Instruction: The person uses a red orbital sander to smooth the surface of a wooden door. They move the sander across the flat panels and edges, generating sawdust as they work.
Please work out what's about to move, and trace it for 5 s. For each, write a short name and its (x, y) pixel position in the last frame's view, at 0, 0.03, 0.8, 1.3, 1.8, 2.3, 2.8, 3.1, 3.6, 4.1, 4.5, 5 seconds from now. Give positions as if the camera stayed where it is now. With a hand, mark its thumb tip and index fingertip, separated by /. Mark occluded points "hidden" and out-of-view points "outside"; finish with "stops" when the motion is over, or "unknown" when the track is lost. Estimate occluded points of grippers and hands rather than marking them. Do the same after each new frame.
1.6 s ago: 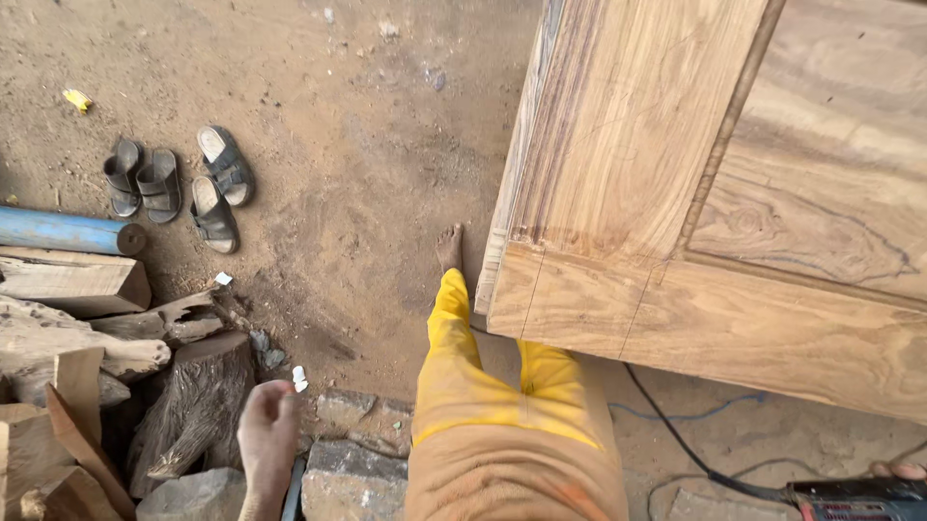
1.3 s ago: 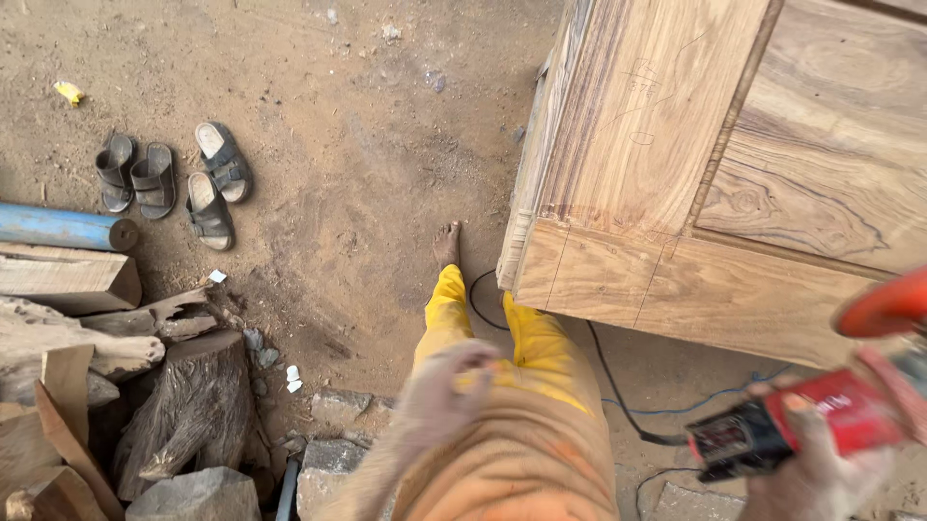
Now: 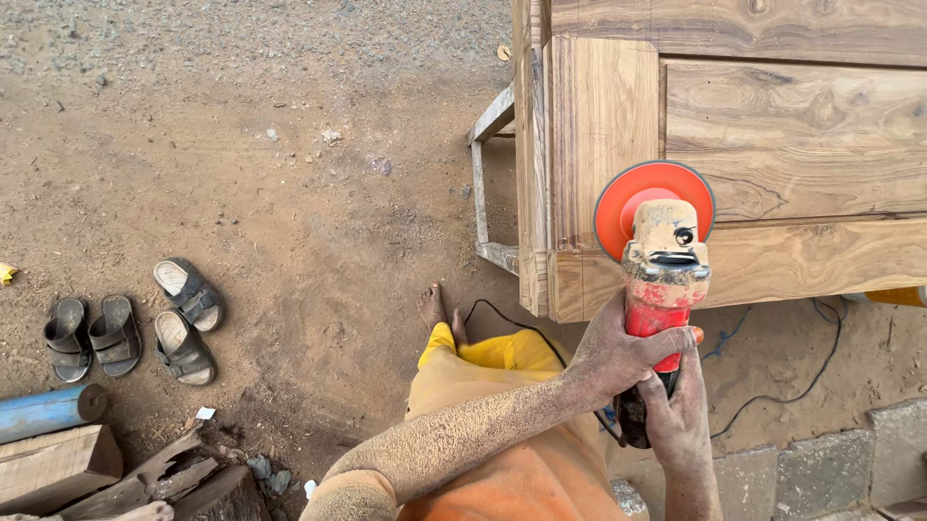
red sander with orange disc: (660, 294) (666, 293) (653, 140) (655, 140) (640, 143) (679, 137) (648, 147) (710, 137) (638, 150) (661, 134) (681, 144) (760, 148)
left hand: (693, 334)/(674, 300) (697, 333)/(678, 299) (698, 158)/(664, 151) (694, 158)/(659, 149) (683, 160)/(652, 153) (715, 155)/(685, 143) (685, 160)/(657, 149) (747, 160)/(712, 149) (676, 163)/(650, 152) (693, 153)/(662, 140) (717, 161)/(688, 150) (799, 170)/(753, 171)
right hand: (640, 365)/(667, 324) (646, 364)/(669, 322) (676, 186)/(659, 166) (681, 187)/(664, 172) (668, 192)/(655, 171) (703, 190)/(683, 174) (674, 193)/(667, 167) (728, 184)/(710, 164) (662, 198)/(657, 168) (678, 184)/(660, 176) (700, 198)/(682, 189) (772, 194)/(740, 195)

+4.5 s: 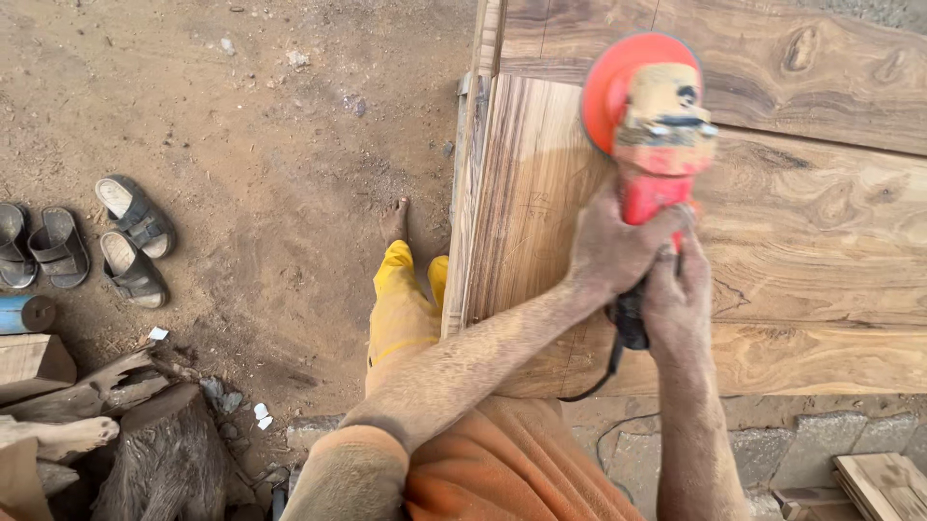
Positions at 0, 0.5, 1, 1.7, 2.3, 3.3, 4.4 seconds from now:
red sander with orange disc: (658, 178) (741, 198) (582, 188) (731, 262) (678, 365) (669, 514) (638, 365)
left hand: (685, 212)/(662, 186) (772, 234)/(730, 218) (628, 216)/(607, 192) (764, 304)/(726, 261) (691, 418)/(653, 368) outside/(655, 505) (669, 409)/(646, 359)
right hand: (663, 240)/(650, 223) (739, 252)/(707, 243) (605, 246)/(614, 213) (723, 315)/(708, 278) (665, 420)/(640, 376) outside/(626, 502) (630, 402)/(620, 370)

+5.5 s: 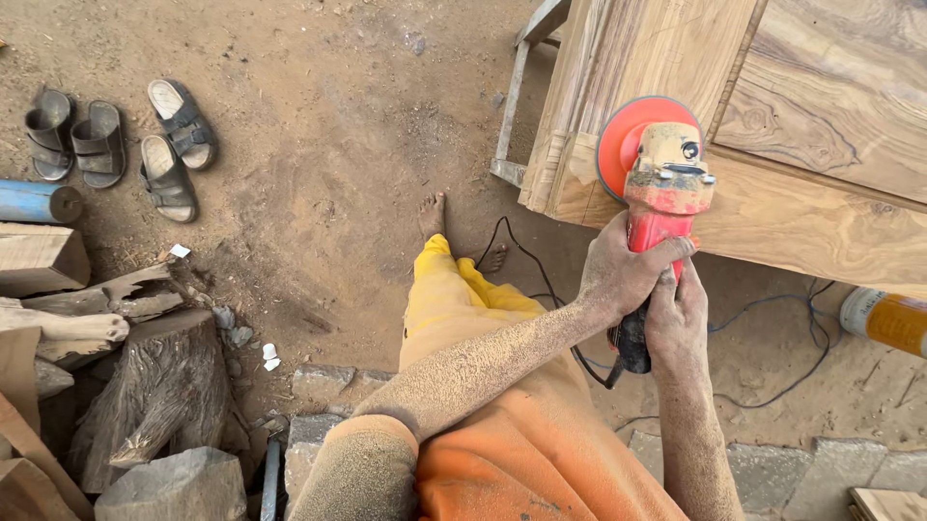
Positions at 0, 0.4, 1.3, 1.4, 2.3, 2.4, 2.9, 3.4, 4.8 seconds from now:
red sander with orange disc: (662, 214) (682, 229) (759, 273) (746, 274) (744, 285) (747, 295) (720, 377) (666, 361) (713, 178)
left hand: (685, 242)/(663, 224) (706, 259)/(682, 239) (776, 310)/(744, 290) (772, 309)/(736, 286) (758, 329)/(714, 294) (760, 342)/(715, 299) (716, 421)/(685, 370) (671, 397)/(645, 350) (738, 198)/(728, 178)
right hand: (665, 260)/(653, 243) (680, 277)/(664, 261) (751, 311)/(731, 290) (736, 318)/(716, 299) (729, 332)/(705, 303) (729, 339)/(697, 307) (686, 398)/(661, 365) (641, 381)/(621, 351) (685, 198)/(652, 193)

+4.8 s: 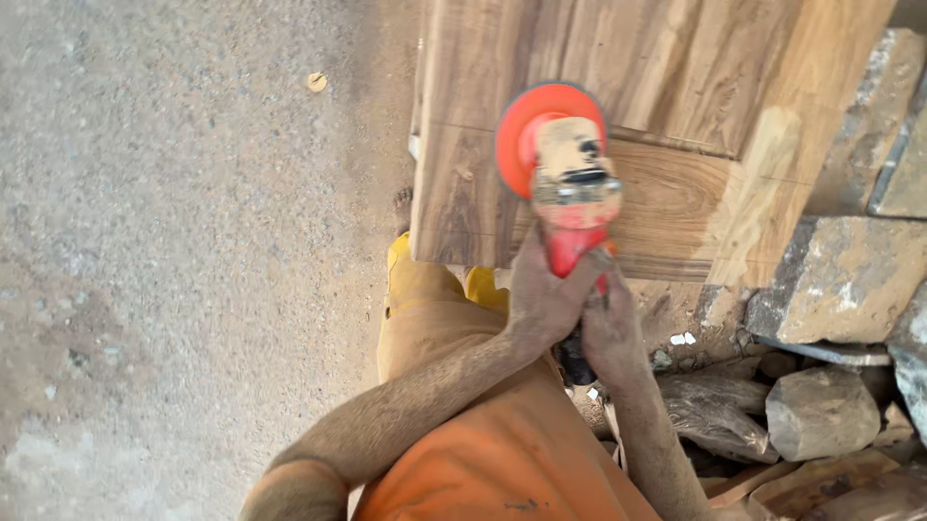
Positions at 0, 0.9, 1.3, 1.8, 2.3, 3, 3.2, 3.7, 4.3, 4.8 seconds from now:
red sander with orange disc: (578, 226) (764, 188) (781, 191) (793, 221) (592, 204) (735, 212) (786, 208) (747, 204) (588, 189) (742, 188)
left hand: (601, 254)/(580, 216) (802, 211)/(763, 185) (821, 215)/(771, 197) (824, 254)/(764, 229) (631, 218)/(598, 195) (774, 232)/(737, 204) (825, 233)/(777, 210) (786, 229)/(738, 201) (640, 200)/(602, 179) (786, 210)/(745, 185)
right hand: (592, 282)/(585, 247) (774, 226)/(746, 209) (787, 235)/(756, 222) (805, 274)/(760, 245) (617, 253)/(604, 221) (747, 253)/(717, 242) (793, 251)/(757, 242) (760, 258)/(719, 234) (618, 239)/(603, 211) (763, 230)/(725, 219)

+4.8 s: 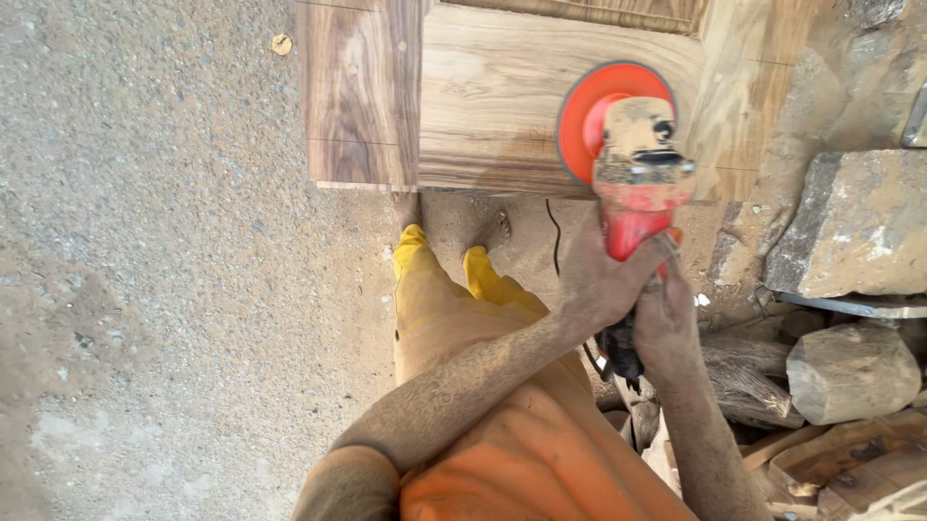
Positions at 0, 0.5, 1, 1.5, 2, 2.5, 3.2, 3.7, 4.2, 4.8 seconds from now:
red sander with orange disc: (640, 210) (694, 263) (488, 207) (600, 215) (692, 246) (481, 206) (723, 256) (499, 223) (609, 239) (765, 217)
left hand: (670, 240)/(645, 206) (712, 307)/(666, 268) (512, 231)/(489, 202) (626, 242)/(598, 206) (709, 291)/(676, 258) (513, 223)/(494, 197) (739, 299)/(692, 268) (516, 255)/(498, 221) (631, 272)/(605, 234) (797, 247)/(744, 221)
right hand: (652, 258)/(636, 238) (682, 316)/(646, 290) (508, 263)/(500, 231) (604, 259)/(592, 244) (685, 296)/(652, 282) (506, 253)/(505, 230) (706, 306)/(677, 288) (512, 276)/(515, 251) (614, 292)/(600, 268) (772, 267)/(734, 253)

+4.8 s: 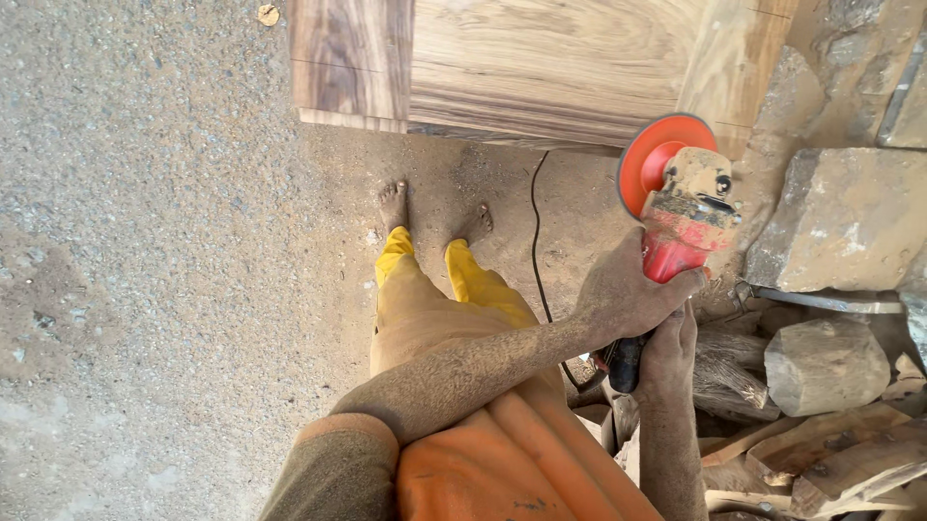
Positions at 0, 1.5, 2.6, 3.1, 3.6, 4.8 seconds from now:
red sander with orange disc: (681, 243) (663, 236) (912, 371) outside outside (372, 116)
left hand: (701, 278)/(662, 245) (691, 277)/(660, 227) (492, 134)/(484, 46) (236, 92)/(151, 20) (351, 271)/(300, 231) (383, 118)/(393, 80)
right hand: (684, 293)/(656, 274) (670, 298)/(639, 269) outside/(899, 340) outside/(916, 314) outside (437, 157)/(402, 123)

